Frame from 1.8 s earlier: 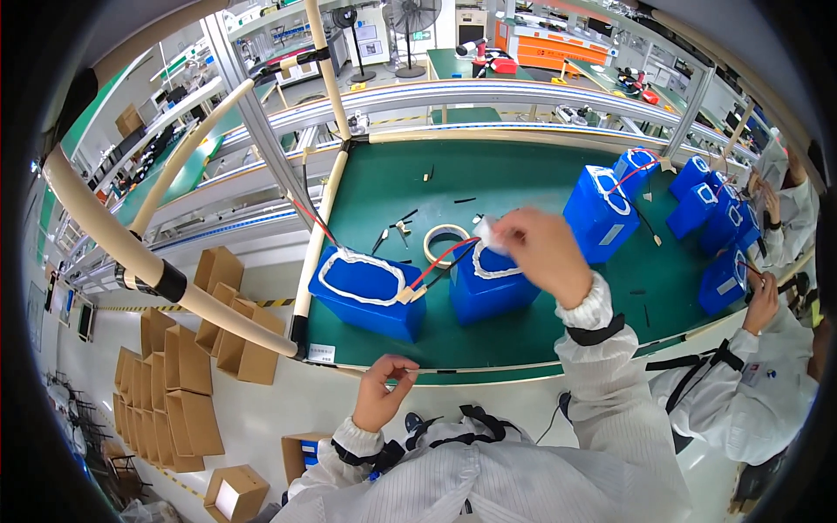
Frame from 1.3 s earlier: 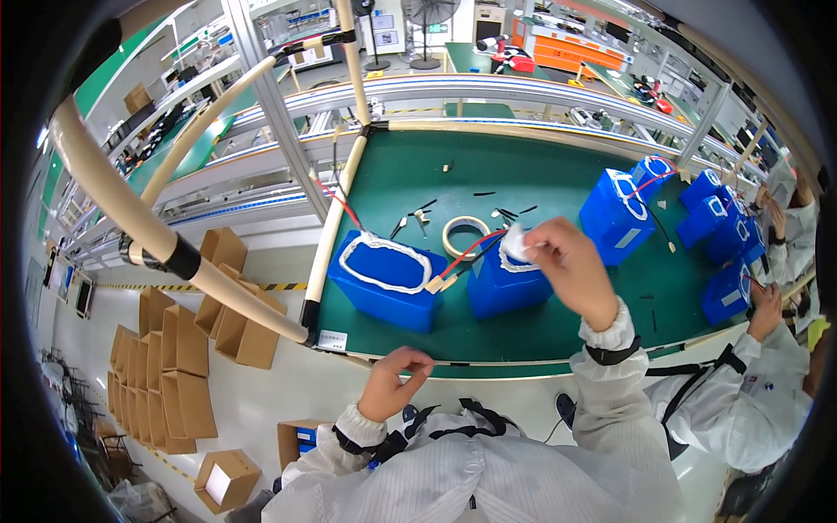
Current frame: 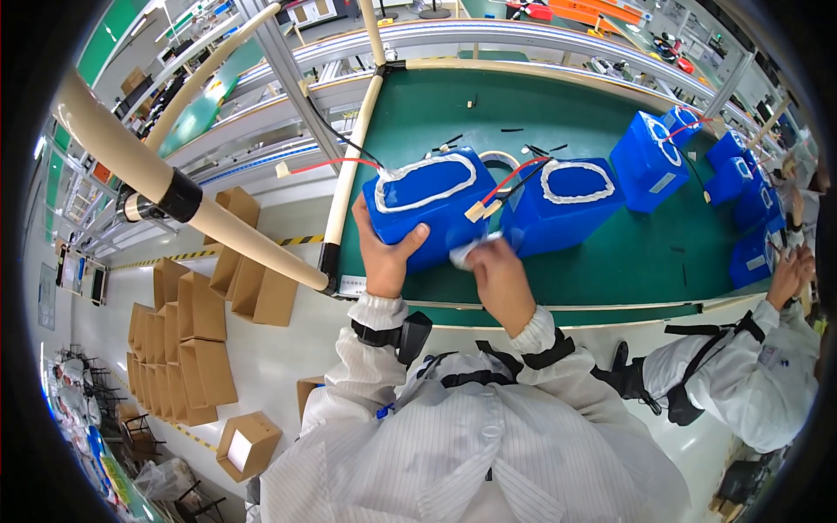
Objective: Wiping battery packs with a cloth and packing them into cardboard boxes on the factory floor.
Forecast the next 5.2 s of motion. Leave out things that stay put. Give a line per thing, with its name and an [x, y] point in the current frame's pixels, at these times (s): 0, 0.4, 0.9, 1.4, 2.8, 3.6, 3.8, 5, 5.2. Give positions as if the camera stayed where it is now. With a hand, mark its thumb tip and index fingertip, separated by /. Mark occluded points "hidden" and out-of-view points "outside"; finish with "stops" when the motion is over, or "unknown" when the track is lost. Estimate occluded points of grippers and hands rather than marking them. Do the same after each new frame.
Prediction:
white wiping cloth: [467, 254] [472, 236] [430, 263] [476, 192] [580, 187] hidden hidden hidden hidden
blue battery pack with wires: [429, 207] [426, 203] [423, 210] [427, 217] [453, 343] [259, 479] [221, 484] [180, 324] [192, 303]
left hand: [428, 226]/[374, 188] [420, 212]/[378, 178] [413, 218]/[385, 179] [437, 243]/[390, 182] [435, 369]/[390, 319] [272, 471]/[264, 446] [220, 486]/[205, 442] [161, 353]/[183, 334] [157, 350]/[175, 323]
right hand: [472, 262]/[469, 256] [484, 243]/[483, 236] [446, 261]/[439, 255] [502, 165]/[500, 154] [461, 357]/[477, 278] [268, 485]/[227, 455] [200, 437]/[192, 420] [191, 312]/[207, 313] [190, 318]/[208, 318]

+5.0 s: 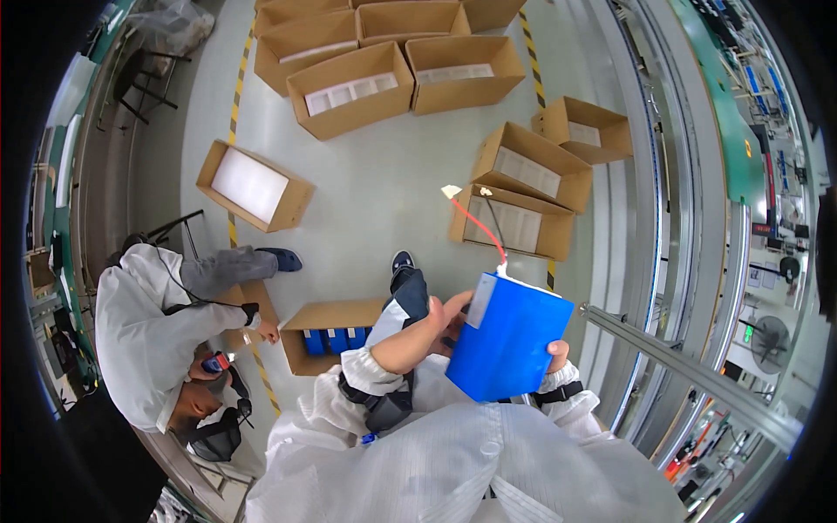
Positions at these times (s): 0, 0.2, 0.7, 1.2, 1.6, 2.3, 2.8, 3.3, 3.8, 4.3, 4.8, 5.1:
blue battery pack with wires: [509, 337] [540, 328] [555, 319] [575, 279] [554, 295] [545, 317] [544, 308] [543, 282] [540, 293] [527, 293] [531, 323] [534, 298]
cardboard box with foam insert: [513, 224] [513, 224] [513, 224] [513, 224] [513, 224] [513, 224] [513, 224] [513, 224] [513, 224] [513, 224] [508, 237] [483, 248]
left hand: [433, 293]/[477, 292] [429, 230]/[502, 268] [519, 311]/[576, 250] [556, 280]/[554, 249] [553, 283]/[549, 273] [556, 315]/[541, 296] [526, 244]/[526, 258] [527, 270]/[520, 265] [536, 284]/[524, 266] [507, 215]/[500, 210] [478, 229]/[476, 231] [439, 272]/[433, 276]
right hand: [528, 348]/[512, 314] [513, 320]/[499, 294] [529, 271]/[508, 265] [581, 261]/[547, 270] [577, 292]/[557, 270] [567, 337]/[549, 295] [568, 326]/[559, 285] [546, 303]/[573, 283] [554, 314]/[563, 290] [549, 317]/[546, 295] [543, 338]/[539, 320] [558, 317]/[548, 295]

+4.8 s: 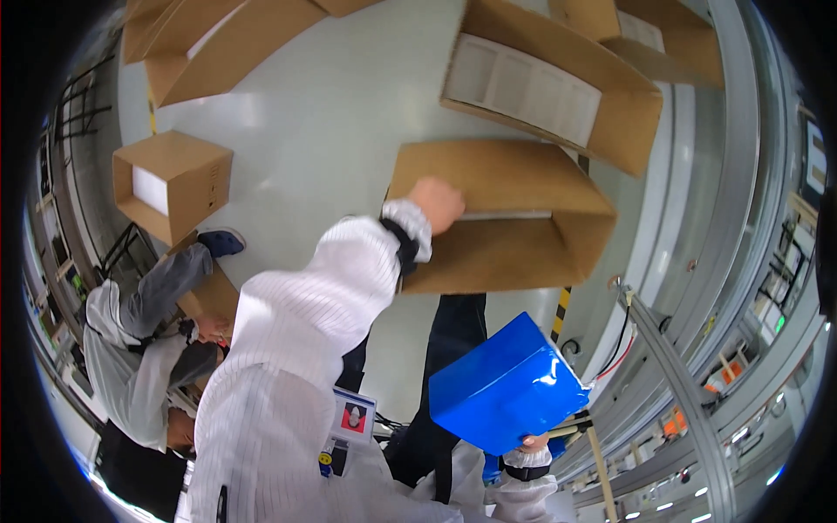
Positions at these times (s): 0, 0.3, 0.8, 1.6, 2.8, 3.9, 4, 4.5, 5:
blue battery pack with wires: [507, 386] [508, 378] [389, 329] [382, 256] [353, 291] [356, 251] [358, 245] [340, 240] [339, 231]
cardboard box with foam insert: [500, 217] [430, 254] [374, 237] [349, 244] [307, 293] [346, 257] [353, 253] [343, 254] [343, 254]
left hand: [441, 206]/[437, 208] [362, 296]/[355, 299] [444, 297]/[453, 297] [453, 272]/[452, 260] [346, 303]/[369, 300] [419, 276]/[429, 279] [426, 282]/[434, 285] [440, 294]/[448, 295] [432, 297]/[441, 296]
right hand: [512, 427]/[526, 372] [527, 443]/[537, 368] [391, 386]/[418, 317] [383, 282]/[401, 222] [351, 315]/[348, 255] [348, 262]/[373, 221] [346, 263]/[369, 222] [336, 260]/[347, 224] [333, 255]/[346, 223]

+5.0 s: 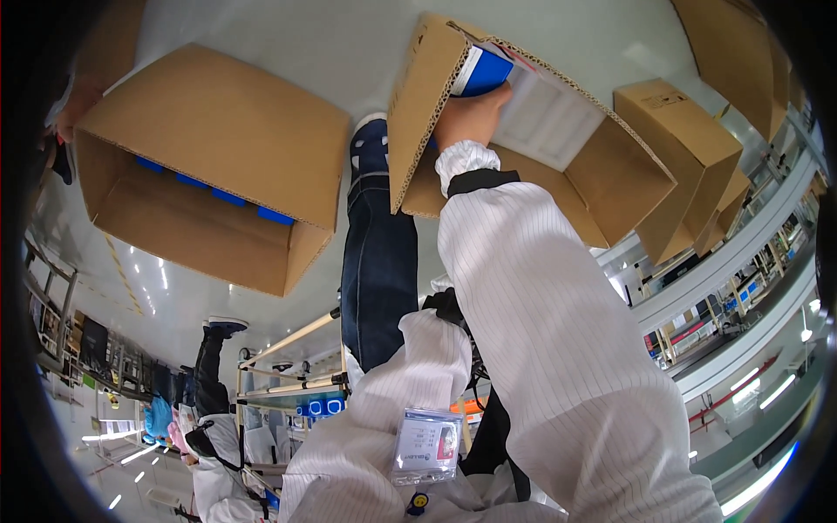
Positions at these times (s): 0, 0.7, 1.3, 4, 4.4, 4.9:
blue battery pack with wires: [479, 76] [476, 67] [460, 85] hidden hidden hidden
left hand: [512, 239]/[510, 240] [510, 236]/[510, 234] [468, 262]/[467, 255] outside outside outside
right hand: [427, 88]/[499, 79] [424, 85]/[498, 73] [523, 47]/[519, 45] outside [294, 519]/[296, 516] [303, 519]/[306, 516]

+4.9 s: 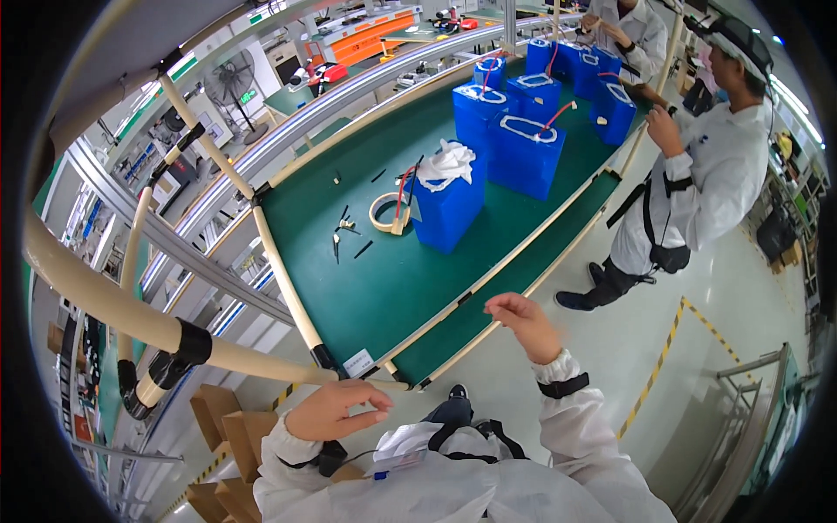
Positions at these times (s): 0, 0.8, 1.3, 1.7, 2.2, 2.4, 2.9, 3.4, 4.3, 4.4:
white wiping cloth: [446, 163] [488, 117] [463, 130] [483, 188] [440, 258] [474, 205] [459, 193] [468, 189] [452, 152] [471, 122]
left hand: [382, 420]/[387, 409] [428, 303]/[429, 298] [440, 254]/[399, 231] [457, 222]/[399, 203] [437, 246]/[391, 210] [414, 256]/[355, 216] [377, 266]/[323, 244] [380, 275]/[327, 257] stops
right hand: [497, 307]/[491, 304] [485, 129]/[482, 124] [473, 130]/[468, 126] [486, 184]/[483, 184] [455, 256]/[450, 250] [486, 204]/[485, 198] [472, 210]/[467, 194] [475, 203]/[465, 186] [472, 151]/[464, 147] [478, 141]/[471, 137]

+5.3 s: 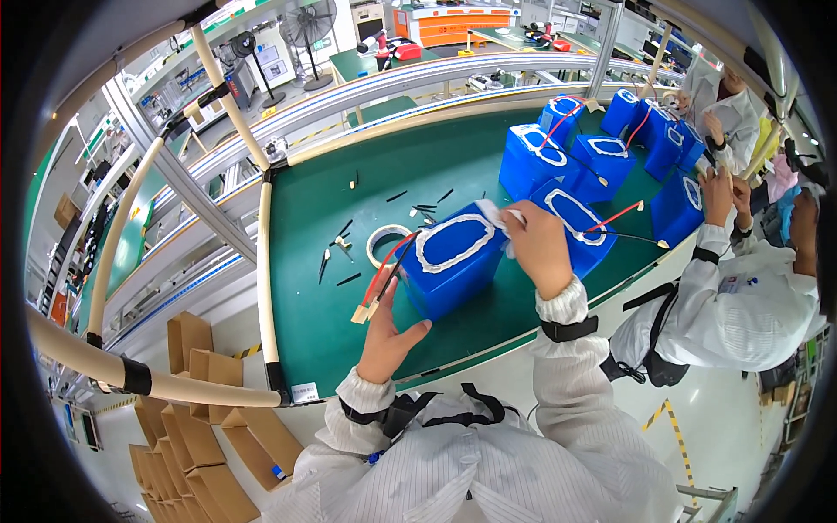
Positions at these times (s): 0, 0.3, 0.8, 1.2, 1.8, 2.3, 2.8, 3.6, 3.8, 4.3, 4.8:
white wiping cloth: [494, 214] [517, 283] [430, 350] [406, 355] [456, 338] [481, 344] [482, 345] [495, 340] [503, 337] [515, 351] [545, 331]
left hand: [429, 324]/[392, 270] [461, 292]/[411, 245] [371, 286]/[357, 245] [356, 284]/[343, 259] [438, 324]/[433, 317] [451, 307]/[443, 309] [450, 304]/[442, 305] [481, 316]/[464, 318] [486, 320]/[478, 316] [481, 325]/[472, 326] [493, 328]/[493, 317]
right hand: [505, 221]/[504, 217] [528, 267]/[528, 264] [438, 332]/[436, 326] [407, 336]/[403, 333] [467, 329]/[457, 327] [488, 355]/[492, 334] [493, 358]/[492, 342] [494, 346]/[481, 337] [511, 334]/[502, 322] [527, 343]/[518, 347] [529, 328]/[510, 334]

